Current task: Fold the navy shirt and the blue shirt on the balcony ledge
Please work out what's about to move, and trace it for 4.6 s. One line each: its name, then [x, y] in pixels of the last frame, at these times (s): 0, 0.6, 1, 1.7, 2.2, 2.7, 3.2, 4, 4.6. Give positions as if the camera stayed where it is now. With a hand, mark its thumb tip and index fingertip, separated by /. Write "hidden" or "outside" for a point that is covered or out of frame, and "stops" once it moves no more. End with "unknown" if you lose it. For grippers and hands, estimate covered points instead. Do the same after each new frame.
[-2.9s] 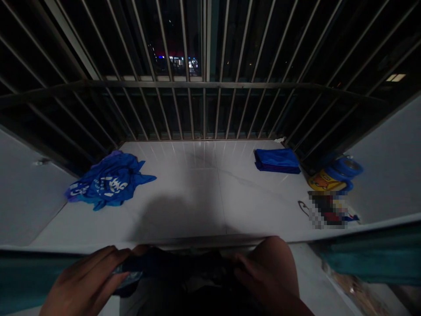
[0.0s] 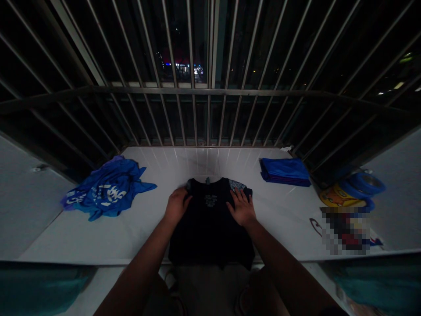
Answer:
left hand: [188, 197]/[188, 195] [203, 203]/[206, 194] [192, 197]/[193, 187] [180, 215]/[179, 207] [172, 212]/[177, 208] [164, 200]/[170, 201] [194, 199]/[193, 188] [189, 191]/[192, 188] [190, 176]/[188, 176]

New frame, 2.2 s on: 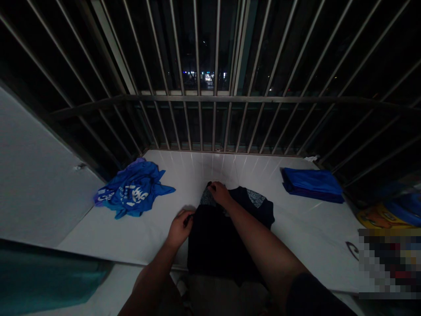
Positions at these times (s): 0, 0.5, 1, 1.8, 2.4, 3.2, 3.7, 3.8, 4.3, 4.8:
left hand: [191, 217]/[196, 214] [184, 205]/[189, 206] [211, 206]/[211, 194] [207, 197]/[209, 194] [208, 182]/[206, 182] [200, 208]/[197, 205] [200, 203]/[202, 195] [201, 203]/[202, 196] [202, 223]/[205, 218] [201, 224]/[205, 217]
right hand: [209, 188]/[210, 188] [235, 188]/[235, 188] [256, 200]/[256, 197] [249, 210]/[248, 215] [245, 189]/[246, 187] [260, 216]/[260, 211] [255, 215]/[253, 204] [256, 215]/[254, 204] [253, 234]/[248, 229] [254, 231]/[253, 229]

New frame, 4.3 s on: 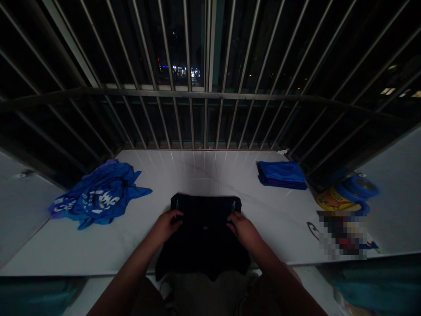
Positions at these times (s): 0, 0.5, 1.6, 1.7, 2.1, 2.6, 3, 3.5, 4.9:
navy shirt with patterned shoulders: [205, 235] [204, 235] [207, 229] [207, 220] [208, 218] [207, 220] [207, 222] [208, 225] [206, 227]
left hand: [180, 222]/[183, 216] [180, 223]/[184, 215] [183, 185]/[182, 183] [183, 178]/[183, 176] [176, 205]/[183, 201] [172, 238]/[180, 225] [174, 240]/[179, 227] [172, 269]/[176, 249] [172, 228]/[179, 227]
right hand: [230, 226]/[226, 221] [230, 223]/[230, 221] [227, 185]/[225, 179] [227, 178]/[225, 174] [239, 201]/[231, 196] [245, 231]/[233, 220] [244, 231]/[236, 221] [243, 261]/[239, 241] [243, 221]/[238, 218]

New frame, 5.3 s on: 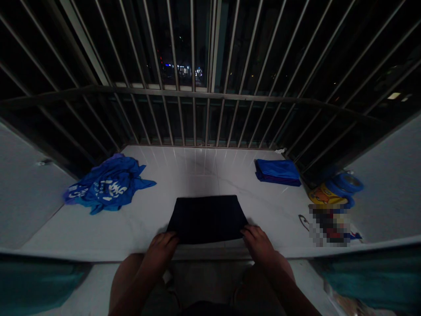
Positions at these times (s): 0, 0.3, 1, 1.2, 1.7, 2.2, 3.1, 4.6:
navy shirt with patterned shoulders: [207, 219] [207, 221] [214, 212] [218, 213] [213, 230] [215, 217] [233, 210] [279, 168]
left hand: [168, 246]/[178, 239] [169, 256]/[179, 241] [215, 265]/[222, 242] [197, 245]/[201, 222] [185, 258]/[194, 256] [204, 200]/[203, 197] [201, 201]/[198, 191] [203, 200]/[200, 191]
right hand: [248, 237]/[239, 229] [244, 239]/[238, 229] [233, 199]/[227, 190] [216, 251]/[214, 227] [232, 259]/[219, 254] [230, 202]/[232, 202] [247, 199]/[244, 199] [255, 191]/[259, 192]

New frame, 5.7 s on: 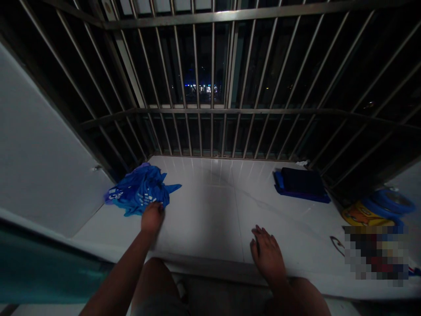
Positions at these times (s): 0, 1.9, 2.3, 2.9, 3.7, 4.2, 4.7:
blue T-shirt with white calligraphy print: [146, 193] [222, 244] [224, 221] [216, 228] [228, 242] [234, 189] [243, 217]
right hand: [254, 241]/[251, 231] [296, 213]/[285, 214] [270, 207]/[287, 195] [270, 252]/[266, 240] [248, 263]/[236, 249] [331, 167]/[328, 161] [220, 298]/[211, 283]

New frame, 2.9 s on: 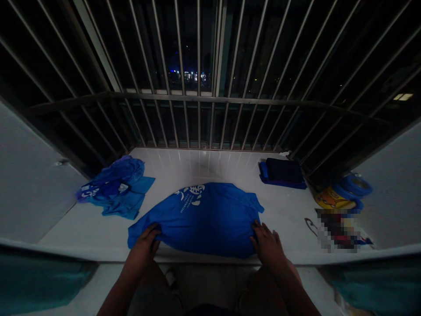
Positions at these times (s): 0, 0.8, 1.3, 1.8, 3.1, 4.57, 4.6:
blue T-shirt with white calligraphy print: [203, 219] [214, 232] [220, 180] [229, 208] [214, 222] stops
left hand: [158, 238]/[160, 232] [178, 251]/[178, 245] [186, 142]/[193, 139] [167, 167]/[174, 158] [193, 211]/[194, 215] [186, 199]/[185, 191] [186, 199]/[185, 191]
right hand: [254, 237]/[250, 226] [233, 249]/[222, 237] [311, 156]/[309, 150] [205, 286]/[196, 274] [245, 199]/[251, 198] [252, 186]/[257, 190] [254, 185]/[260, 189]

